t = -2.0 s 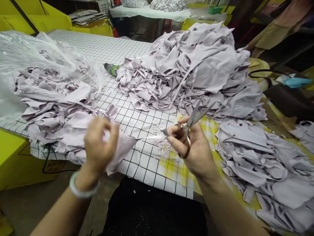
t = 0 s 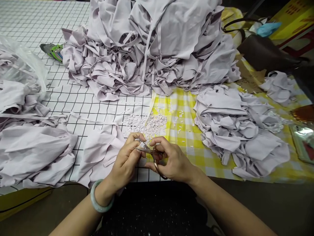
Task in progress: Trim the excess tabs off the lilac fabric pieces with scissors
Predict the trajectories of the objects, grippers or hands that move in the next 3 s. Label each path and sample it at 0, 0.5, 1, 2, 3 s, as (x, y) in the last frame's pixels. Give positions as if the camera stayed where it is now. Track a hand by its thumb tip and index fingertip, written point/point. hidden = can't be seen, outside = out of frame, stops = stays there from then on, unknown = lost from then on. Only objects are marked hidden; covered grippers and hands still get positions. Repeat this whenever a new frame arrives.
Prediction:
metal scissors: (153, 153) (153, 152) (156, 152) (143, 152) (187, 134)
lilac fabric piece with straps: (101, 155) (103, 154) (105, 152) (87, 163) hidden
left hand: (140, 145)/(145, 158) (143, 146)/(147, 159) (147, 147)/(151, 159) (80, 155)/(85, 146) (210, 130)/(207, 134)
right hand: (146, 164)/(150, 147) (146, 163)/(151, 150) (149, 158)/(156, 153) (136, 164)/(143, 144) (185, 135)/(187, 129)

